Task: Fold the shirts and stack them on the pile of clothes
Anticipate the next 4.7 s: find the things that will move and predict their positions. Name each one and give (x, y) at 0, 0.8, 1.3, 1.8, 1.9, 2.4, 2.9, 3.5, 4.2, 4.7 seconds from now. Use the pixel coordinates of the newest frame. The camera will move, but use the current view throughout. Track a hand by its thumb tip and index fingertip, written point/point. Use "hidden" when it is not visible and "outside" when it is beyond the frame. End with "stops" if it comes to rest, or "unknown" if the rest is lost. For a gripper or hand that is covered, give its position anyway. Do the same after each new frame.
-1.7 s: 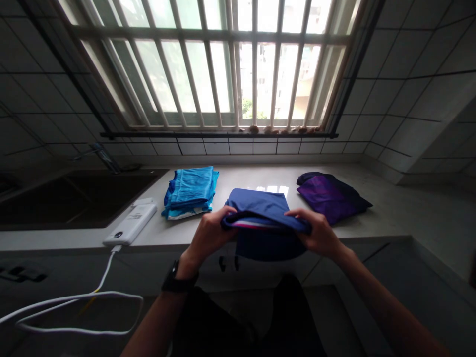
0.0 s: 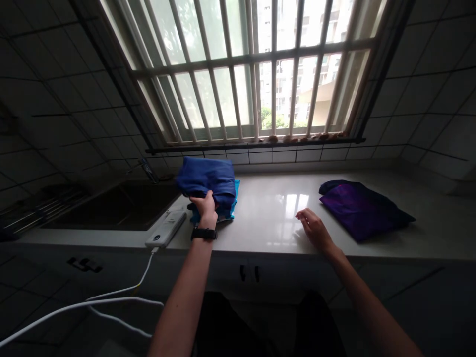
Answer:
blue shirt: (207, 181) (212, 192) stops
purple jersey with pink stripes: (358, 211) (358, 211) (365, 208) (347, 205) (331, 199) (283, 204) (280, 206) (281, 205) (273, 202) (271, 208)
left hand: (215, 194)/(205, 188) (292, 230)/(293, 226) (293, 231)/(293, 236) (292, 229)/(292, 234) (292, 230)/(292, 234) (290, 230)/(289, 235) (258, 187)/(257, 193) (265, 198)/(263, 199) stops
right hand: (301, 216)/(298, 221) (295, 220)/(299, 230) (332, 203)/(333, 196) (339, 195)/(345, 196) (325, 191)/(330, 190) (283, 195)/(282, 195) (277, 199)/(275, 198) (277, 200)/(277, 198) (287, 184)/(286, 195) (289, 190)/(291, 194)

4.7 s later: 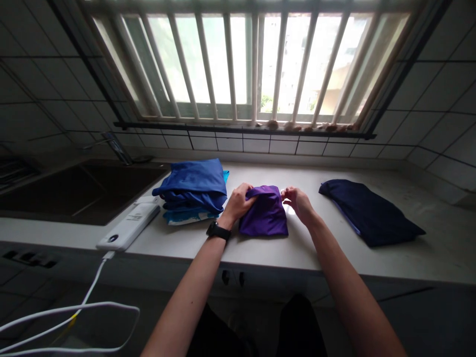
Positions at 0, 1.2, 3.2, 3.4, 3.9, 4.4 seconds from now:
purple jersey with pink stripes: (264, 211) (274, 194) (289, 200) (277, 205) (266, 221) (283, 270)
left hand: (257, 196)/(255, 194) (250, 192)/(242, 183) (250, 190)/(246, 182) (263, 204)/(263, 194) (268, 227)/(261, 226) (259, 246)/(250, 243)
right hand: (287, 189)/(288, 194) (324, 173)/(315, 185) unknown

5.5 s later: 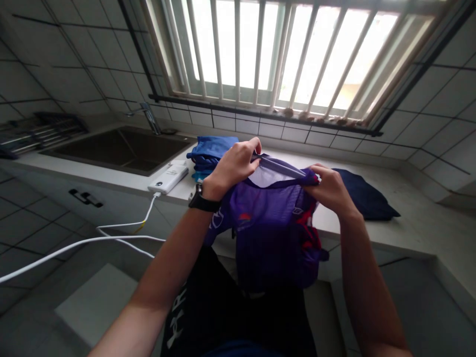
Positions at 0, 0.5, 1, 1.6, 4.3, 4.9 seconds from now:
purple jersey with pink stripes: (271, 226) (282, 212) (285, 213) (286, 211) (278, 211) (273, 212)
left hand: (260, 160)/(260, 153) (261, 174)/(269, 163) (273, 188)/(269, 179) (270, 181)/(267, 174) (261, 176)/(261, 175) (262, 177)/(261, 175)
right hand: (301, 184)/(308, 187) (306, 171)/(309, 165) (283, 191)/(284, 185) (122, 334)/(139, 315) (330, 180)/(327, 188) (281, 185)/(281, 176)

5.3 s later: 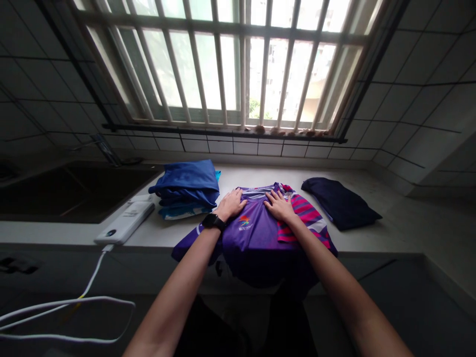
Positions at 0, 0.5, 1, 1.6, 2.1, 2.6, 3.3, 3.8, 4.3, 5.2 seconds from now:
purple jersey with pink stripes: (262, 233) (264, 234) (265, 235) (269, 231) (268, 231) (267, 229) (265, 231) (266, 231) (266, 232) (271, 237)
left hand: (245, 201)/(243, 193) (194, 231)/(190, 236) (221, 196)/(216, 192) (243, 214)/(244, 206) (244, 199)/(242, 195) (238, 194)/(239, 196) (242, 198)/(234, 186) (233, 200)/(238, 190) (235, 195)/(241, 197) (235, 219)/(247, 213)
right hand: (264, 201)/(265, 193) (266, 200)/(267, 192) (266, 200)/(266, 193) (265, 200)/(265, 192) (265, 199)/(266, 191) (286, 183)/(287, 180) (283, 194)/(287, 191) (287, 193)/(288, 191) (283, 193)/(282, 191) (298, 226)/(295, 224)

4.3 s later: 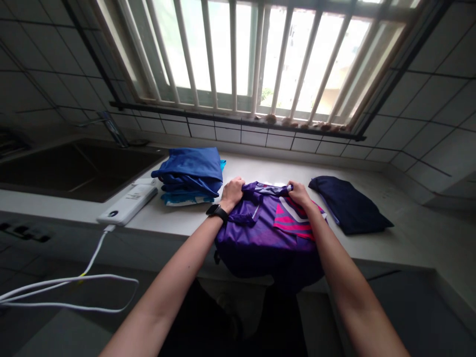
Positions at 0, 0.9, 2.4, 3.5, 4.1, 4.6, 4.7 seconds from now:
purple jersey with pink stripes: (268, 228) (272, 234) (266, 216) (272, 224) (275, 216) (267, 220) (271, 228)
left hand: (238, 187)/(245, 190) (237, 212)/(250, 207) (241, 205)/(245, 199) unknown
right hand: (289, 190)/(288, 187) (301, 225)/(298, 223) (286, 205)/(285, 195) (288, 212)/(284, 202) (294, 232)/(290, 215) (311, 249)/(302, 240) (313, 225)/(310, 214)

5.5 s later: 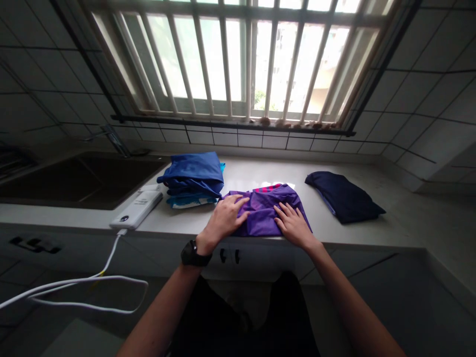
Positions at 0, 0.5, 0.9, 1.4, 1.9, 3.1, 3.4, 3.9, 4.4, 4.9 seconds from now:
purple jersey with pink stripes: (264, 211) (260, 213) (270, 218) (266, 214) (267, 216) (192, 166) (192, 168) (191, 172) (197, 167) (192, 172)
left hand: (245, 213)/(247, 204) (265, 229)/(254, 213) (238, 257)/(250, 225) (248, 212)/(246, 198) (263, 227)/(260, 212) (188, 173)/(170, 163) (197, 169)/(200, 163) (211, 164)/(210, 160) unknown
right hand: (277, 219)/(273, 207) (263, 245)/(262, 218) (283, 242)/(272, 224) (284, 218)/(281, 212) (271, 224)/(274, 210) (202, 162)/(198, 155) (203, 173)/(198, 170) (211, 175)/(205, 171) (196, 183)/(197, 188) (234, 192)/(229, 193)

